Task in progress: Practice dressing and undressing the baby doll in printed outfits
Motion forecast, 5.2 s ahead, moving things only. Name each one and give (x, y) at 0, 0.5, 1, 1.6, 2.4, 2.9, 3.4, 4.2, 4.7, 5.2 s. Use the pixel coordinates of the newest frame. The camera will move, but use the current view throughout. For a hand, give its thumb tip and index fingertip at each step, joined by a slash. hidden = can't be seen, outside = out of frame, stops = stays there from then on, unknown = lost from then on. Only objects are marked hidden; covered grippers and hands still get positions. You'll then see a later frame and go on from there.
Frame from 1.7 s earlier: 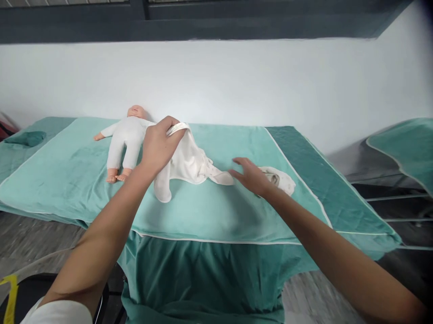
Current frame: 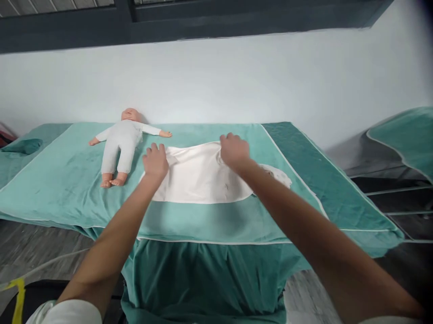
white baby shirt: (198, 175) (194, 177) (194, 166) stops
left hand: (161, 158)/(164, 151) (183, 159)/(179, 152) (183, 152)/(176, 145) (182, 150)/(174, 143) (182, 151)/(177, 146) (191, 161)/(186, 154) (188, 180)/(188, 180) (188, 180)/(186, 188) stops
right hand: (224, 150)/(220, 145) (200, 160)/(208, 151) (202, 152)/(209, 141) (203, 150)/(210, 139) (202, 153)/(201, 145) (194, 157)/(199, 149) (196, 183)/(196, 172) (237, 163)/(237, 164) (238, 160)/(241, 166) (254, 146)/(256, 151)

